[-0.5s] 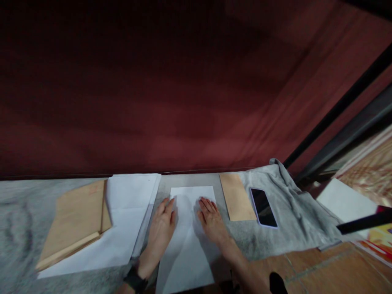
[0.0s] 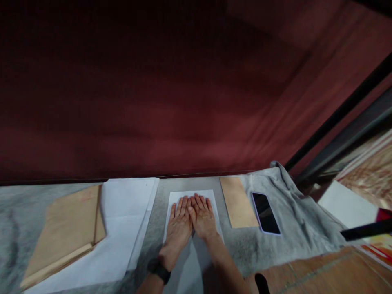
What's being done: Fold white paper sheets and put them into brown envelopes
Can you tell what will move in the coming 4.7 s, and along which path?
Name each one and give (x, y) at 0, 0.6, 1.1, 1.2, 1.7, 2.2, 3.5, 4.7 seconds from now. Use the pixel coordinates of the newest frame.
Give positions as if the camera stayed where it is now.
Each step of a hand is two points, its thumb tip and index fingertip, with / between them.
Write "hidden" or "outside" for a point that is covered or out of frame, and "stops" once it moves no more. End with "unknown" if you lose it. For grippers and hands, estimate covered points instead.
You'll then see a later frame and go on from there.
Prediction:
white paper sheet: (192, 235) (192, 235) (191, 231) (191, 231) (190, 232) (191, 234) (193, 234) (195, 221)
left hand: (187, 216)/(191, 202) (194, 223)/(199, 208) (193, 213)/(198, 201) (193, 212)/(198, 200) (193, 211)/(193, 198) (178, 213)/(173, 200) outside/(200, 260) (171, 240)/(172, 234)
right hand: (190, 208)/(190, 198) (197, 207)/(193, 199) (196, 208)/(194, 198) (198, 207)/(196, 197) (202, 207)/(207, 195) (208, 210)/(212, 198) (205, 255)/(202, 233) (223, 231)/(218, 232)

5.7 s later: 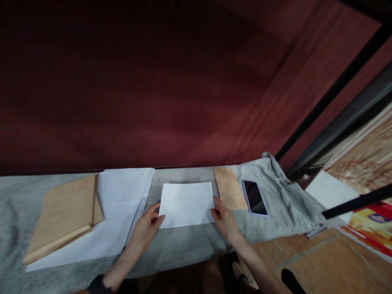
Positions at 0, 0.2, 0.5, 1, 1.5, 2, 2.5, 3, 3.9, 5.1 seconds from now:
left hand: (165, 215)/(163, 206) (163, 217)/(159, 199) (164, 218)/(164, 204) (164, 219)/(167, 210) (164, 219)/(169, 209) (168, 215)/(170, 206) (185, 220)/(184, 205) (190, 226)/(195, 211) (183, 210)/(185, 196) (189, 222)/(195, 205)
right hand: (213, 211)/(212, 198) (214, 213)/(213, 196) (214, 214)/(207, 204) (212, 213)/(207, 205) (188, 222)/(186, 207) (186, 220)/(185, 206) (194, 211)/(197, 198) (192, 207)/(193, 195) (189, 205)/(189, 194) (188, 211)/(188, 199)

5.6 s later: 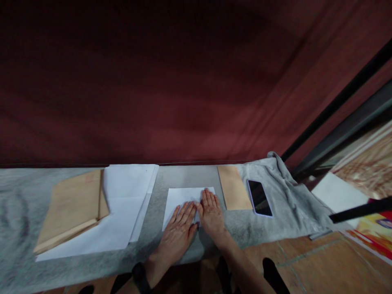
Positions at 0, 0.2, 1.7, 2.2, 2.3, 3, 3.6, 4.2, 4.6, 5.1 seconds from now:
left hand: (195, 225)/(197, 207) (196, 233)/(200, 213) (191, 216)/(190, 200) (185, 205)/(179, 191) (181, 204)/(176, 190) (199, 216)/(195, 200) (184, 213)/(177, 197) (197, 223)/(199, 205) (199, 224)/(199, 206) (191, 220)/(192, 203)
right hand: (199, 204)/(203, 192) (197, 202)/(201, 190) (193, 203)/(195, 191) (198, 203)/(204, 190) (201, 203)/(206, 190) (195, 220)/(194, 204) (207, 213)/(212, 200) (195, 203)/(195, 195) (193, 201)/(193, 191) (195, 200)/(197, 189)

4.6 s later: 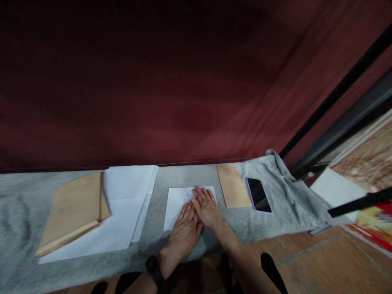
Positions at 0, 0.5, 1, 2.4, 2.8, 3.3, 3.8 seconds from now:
left hand: (200, 223)/(200, 206) (192, 219)/(192, 202) (189, 204)/(185, 192) (182, 209)/(177, 194) (180, 209)/(175, 195) (203, 227)/(205, 208) (204, 242)/(208, 220)
right hand: (193, 200)/(193, 191) (195, 200)/(197, 189) (198, 199)/(202, 187) (202, 206)/(207, 192) (203, 206)/(209, 192) (205, 202)/(210, 190) (191, 205)/(189, 196)

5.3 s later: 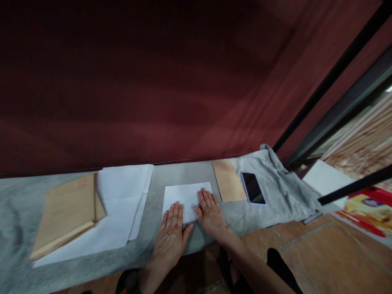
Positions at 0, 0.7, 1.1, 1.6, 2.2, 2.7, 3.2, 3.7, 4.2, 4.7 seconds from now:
left hand: (190, 227)/(183, 206) (188, 219)/(183, 200) (187, 218)/(184, 202) (185, 219)/(182, 202) (184, 221)/(179, 203) (185, 221)/(179, 203) (185, 221)/(180, 204) (200, 214)/(196, 199) (187, 202)/(188, 190) (186, 202)/(188, 188)
right hand: (196, 208)/(199, 193) (198, 207)/(203, 192) (199, 207)/(203, 192) (199, 206)/(204, 191) (199, 205)/(204, 192) (203, 219)/(207, 202) (204, 220)/(207, 203) (206, 219)/(206, 205) (192, 199)/(189, 190) (191, 197)/(192, 186)

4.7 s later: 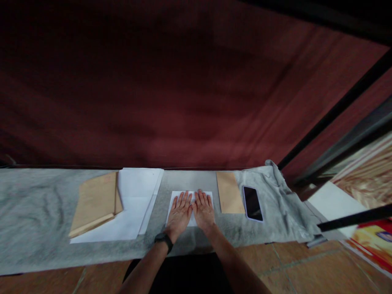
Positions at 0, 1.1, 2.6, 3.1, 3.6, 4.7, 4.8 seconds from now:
white paper sheet: (191, 208) (191, 209) (192, 216) (195, 212) (192, 215) stops
left hand: (189, 207)/(192, 195) (172, 222)/(168, 209) (179, 209)/(178, 204) (178, 215)/(179, 212) (171, 220)/(171, 208) (186, 233)/(180, 216) (184, 233)/(177, 217)
right hand: (193, 204)/(195, 193) (206, 230)/(209, 216) (218, 210)/(216, 214) (216, 197)/(215, 202) (210, 200)/(211, 192) (202, 231)/(207, 215) (206, 233)/(210, 217)

